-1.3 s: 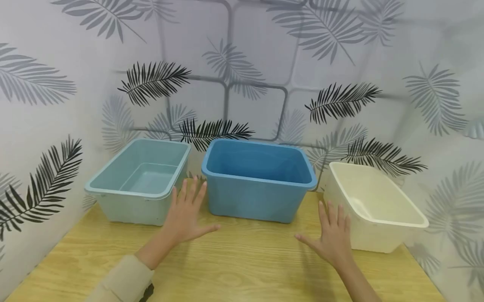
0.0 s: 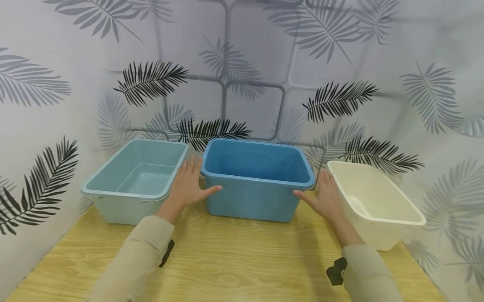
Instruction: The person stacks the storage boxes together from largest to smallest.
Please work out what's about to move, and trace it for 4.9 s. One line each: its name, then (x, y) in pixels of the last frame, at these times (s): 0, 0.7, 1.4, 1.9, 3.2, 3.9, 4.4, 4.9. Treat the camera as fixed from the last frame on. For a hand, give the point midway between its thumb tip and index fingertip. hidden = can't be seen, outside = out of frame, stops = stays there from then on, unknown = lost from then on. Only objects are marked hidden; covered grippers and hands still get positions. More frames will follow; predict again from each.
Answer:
blue plastic storage box: (256, 180) (254, 180) (255, 180) (254, 182) (254, 188) (254, 191) stops
left hand: (214, 170) (216, 168) (216, 168) (216, 168) (213, 176) (212, 180) (211, 183) (211, 185)
right hand: (304, 179) (298, 176) (298, 176) (298, 178) (299, 185) (301, 189) (301, 193) (302, 194)

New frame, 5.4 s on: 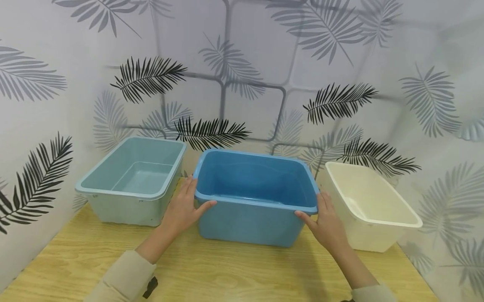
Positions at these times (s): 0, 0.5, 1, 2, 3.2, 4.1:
blue plastic storage box: (254, 198) (255, 201) (256, 203) (259, 206) (259, 210) (259, 212)
left hand: (210, 187) (209, 190) (210, 193) (211, 197) (211, 200) (210, 203)
right hand: (302, 198) (304, 201) (306, 204) (310, 208) (312, 212) (313, 215)

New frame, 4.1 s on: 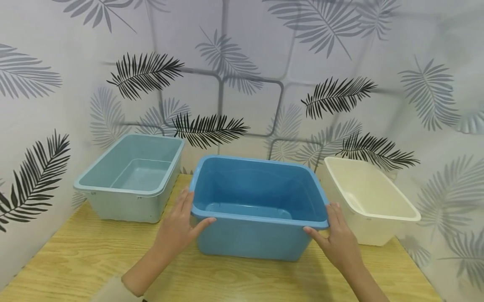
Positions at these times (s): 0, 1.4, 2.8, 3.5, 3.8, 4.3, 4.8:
left hand: (208, 200) (195, 196) (156, 191) (162, 193) (163, 194) (161, 197) (159, 199)
right hand: (311, 211) (297, 207) (186, 220) (170, 208) (170, 202) (165, 203) (163, 206)

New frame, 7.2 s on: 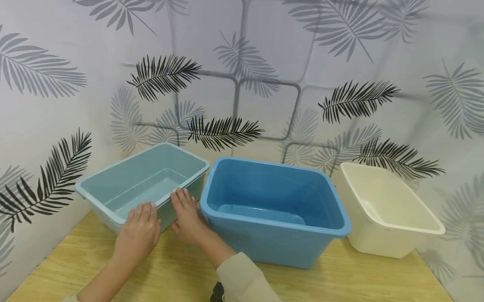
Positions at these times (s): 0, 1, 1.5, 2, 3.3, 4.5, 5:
pale teal plastic storage box: (143, 191) (141, 193) (139, 194) (137, 195) (134, 198) (130, 202) (123, 197)
left hand: (166, 208) (148, 210) (141, 212) (132, 214) (114, 210) (99, 214) (87, 208)
right hand: (179, 203) (170, 210) (176, 200) (179, 202) (168, 212) (180, 208) (176, 201)

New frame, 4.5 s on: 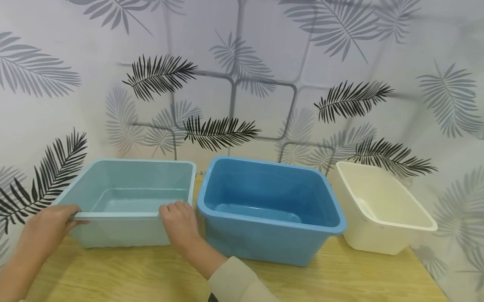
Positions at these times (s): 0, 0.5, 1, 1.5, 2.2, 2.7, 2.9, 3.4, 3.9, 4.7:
pale teal plastic storage box: (126, 203) (118, 198) (112, 181) (121, 157) (136, 145) (158, 142) (167, 142) (190, 145) (210, 146) (242, 149)
left hand: (94, 216) (82, 210) (68, 186) (81, 162) (94, 151) (115, 148) (125, 148) (152, 151) (171, 149) (202, 152)
right hand: (177, 209) (172, 202) (170, 186) (180, 168) (194, 153) (211, 150) (218, 151) (238, 153) (256, 154) (286, 157)

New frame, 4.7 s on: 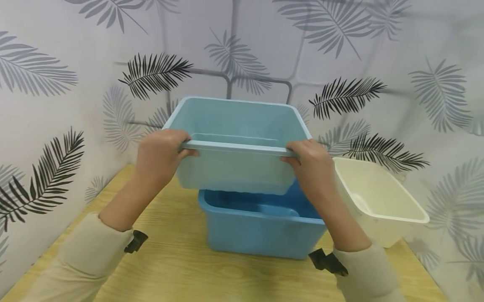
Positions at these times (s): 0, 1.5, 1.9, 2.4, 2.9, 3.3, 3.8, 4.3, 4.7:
pale teal plastic storage box: (238, 146) (273, 153) (274, 155) (276, 161) (274, 170) (272, 171) (272, 174) (272, 177) (271, 180)
left hand: (198, 150) (235, 159) (237, 162) (238, 167) (238, 174) (237, 178) (238, 182) (237, 185) (237, 189)
right hand: (282, 154) (319, 164) (321, 168) (321, 174) (318, 180) (316, 184) (316, 187) (315, 191) (313, 195)

